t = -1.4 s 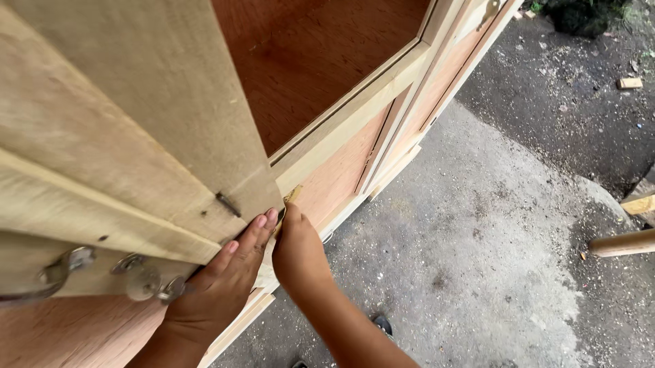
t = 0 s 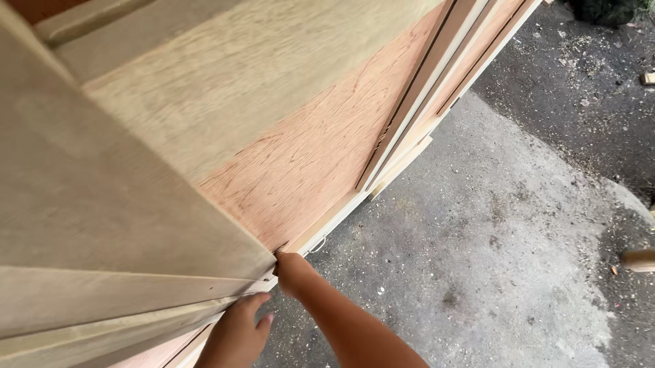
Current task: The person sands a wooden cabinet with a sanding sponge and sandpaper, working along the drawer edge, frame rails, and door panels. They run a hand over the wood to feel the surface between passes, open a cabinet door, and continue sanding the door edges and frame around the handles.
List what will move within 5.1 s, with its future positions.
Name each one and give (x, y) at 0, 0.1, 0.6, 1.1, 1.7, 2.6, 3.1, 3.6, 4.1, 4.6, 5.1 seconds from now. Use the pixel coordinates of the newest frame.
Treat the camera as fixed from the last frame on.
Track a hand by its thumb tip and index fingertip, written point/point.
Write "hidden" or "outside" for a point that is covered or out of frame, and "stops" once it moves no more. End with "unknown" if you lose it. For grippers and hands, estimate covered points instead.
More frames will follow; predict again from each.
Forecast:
folded yellow and black sandpaper: (278, 255) (274, 251) (279, 253) (268, 242) (241, 230) (228, 203) (286, 122) (352, 28) outside (388, 8) outside
left hand: (269, 317)/(265, 295) (266, 327)/(264, 304) (273, 322)/(268, 304) (287, 318)/(280, 293) (215, 342)/(218, 316) (185, 135)/(170, 76) (213, 141)/(183, 75) (189, 117)/(175, 72) (165, 140)/(158, 86) (210, 149)/(180, 99) (306, 115)/(250, 7)
right hand: (275, 270)/(268, 255) (276, 271)/(266, 258) (275, 272)/(271, 261) (267, 260)/(266, 254) (236, 221)/(256, 185) (232, 106)/(245, 84) (259, 91)/(175, 3) outside outside (300, 15)/outside outside

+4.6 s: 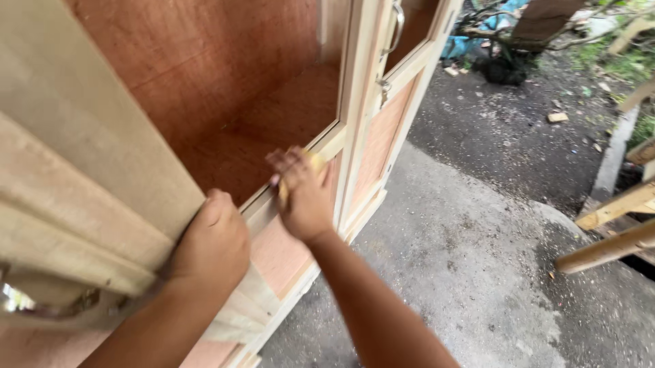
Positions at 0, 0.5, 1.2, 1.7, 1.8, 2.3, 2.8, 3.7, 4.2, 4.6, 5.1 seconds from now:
folded yellow and black sandpaper: (303, 172) (315, 146) hidden hidden hidden (234, 220) (232, 204) (281, 164) (298, 149) (222, 214) (213, 218)
left hand: (238, 235)/(223, 216) (278, 212)/(249, 175) (260, 236)/(239, 195) (231, 242)/(217, 203) (238, 238)/(221, 202) (234, 249)/(219, 216) (236, 251)/(212, 214) (275, 180)/(272, 178) (305, 148)/(286, 138) (249, 191)/(239, 175) (229, 219)/(203, 212)
right hand: (270, 181)/(266, 154) (291, 135)/(278, 113) (283, 148)/(258, 134) (229, 217)/(203, 197) (259, 187)/(239, 189) (234, 206)/(220, 191) (230, 193)/(243, 193) (318, 142)/(321, 137) (347, 160)/(342, 147) (346, 166)/(348, 145) (342, 156)/(334, 142)

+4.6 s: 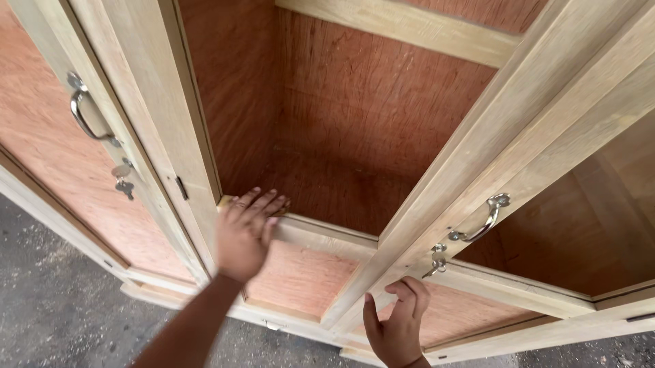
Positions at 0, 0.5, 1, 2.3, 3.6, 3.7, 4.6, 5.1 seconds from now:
folded yellow and black sandpaper: (251, 208) (247, 204) (239, 215) (283, 226) (323, 243) (298, 239) (348, 246) (297, 235)
left hand: (283, 217)/(293, 202) (254, 216)/(247, 194) (263, 220)/(236, 206) (295, 227)/(260, 218) (328, 239)/(334, 245) (324, 243)/(336, 249) (344, 236)/(345, 240) (313, 230)/(322, 231)
right hand: (367, 295)/(386, 284) (375, 285)/(377, 268) (388, 284)/(383, 270) (401, 283)/(396, 269) (401, 285)/(394, 272) (401, 286)/(393, 273) (392, 259)/(405, 244) (390, 260)/(408, 243)

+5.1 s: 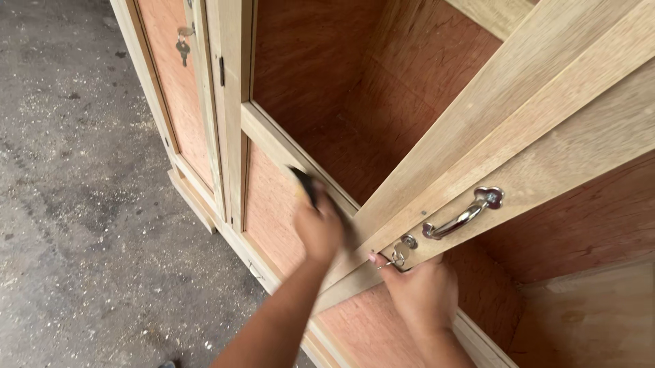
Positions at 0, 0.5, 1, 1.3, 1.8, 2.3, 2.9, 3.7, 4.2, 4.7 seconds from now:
folded yellow and black sandpaper: (304, 186) (263, 149) (290, 141) (277, 126) (276, 177) (310, 215) (324, 234) (316, 219) (329, 210) (328, 167)
left hand: (320, 189)/(330, 198) (287, 154)/(301, 173) (309, 165)/(306, 167) (295, 153)/(297, 158) (300, 179)/(313, 200) (320, 206)/(326, 214) (329, 235)/(349, 248) (326, 220)/(342, 219) (335, 208)/(314, 185) (340, 185)/(339, 156)
right hand: (374, 258)/(404, 255) (371, 260)/(406, 256) (369, 259)/(407, 252) (368, 259)/(407, 252) (370, 259)/(409, 250) (370, 260)/(409, 250) (372, 258)/(410, 249) (372, 254)/(411, 250) (378, 252)/(425, 243) (380, 256)/(428, 249)

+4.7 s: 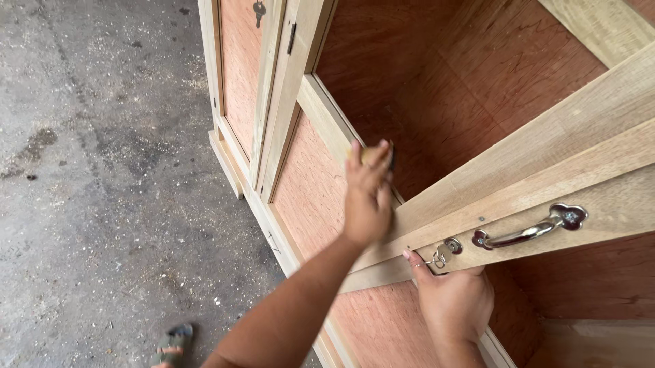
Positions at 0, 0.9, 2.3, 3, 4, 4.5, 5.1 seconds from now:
folded yellow and black sandpaper: (375, 156) (262, 146) hidden (363, 206) (419, 268) (521, 247) (495, 256)
left hand: (382, 177)/(388, 148) (294, 149)/(297, 124) (468, 186)/(485, 151) (379, 167)/(376, 191) (410, 228)/(373, 225) (406, 234)/(369, 231) (410, 233)/(375, 229)
right hand: (408, 257)/(459, 261) (414, 260)/(443, 262) (425, 248)/(439, 234) (307, 252)/(335, 234) (419, 289)/(462, 271) (480, 246)/(546, 239) (451, 232)/(507, 237)

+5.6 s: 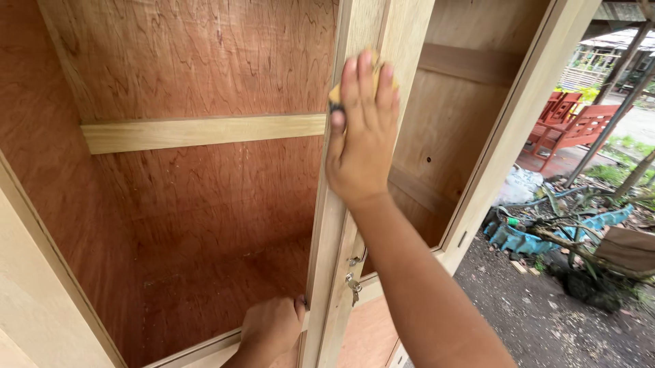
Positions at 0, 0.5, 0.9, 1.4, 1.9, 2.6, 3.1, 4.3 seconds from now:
folded yellow and black sandpaper: (358, 87) (320, 198) (342, 223) (312, 210) (282, 287) (289, 327) (290, 300) (315, 284)
left hand: (300, 301)/(289, 322) (311, 207)/(303, 217) (325, 224)/(316, 214) (329, 223)/(316, 213) (293, 299)/(287, 291) (293, 317)/(288, 311) (305, 308)/(297, 303) (317, 306)/(315, 289)
right hand: (344, 113)/(350, 67) (321, 262)/(317, 231) (343, 209)/(346, 203) (355, 214)/(357, 197) (315, 217)/(294, 225) (314, 222)/(288, 218) (320, 211)/(291, 209) (334, 202)/(303, 202)

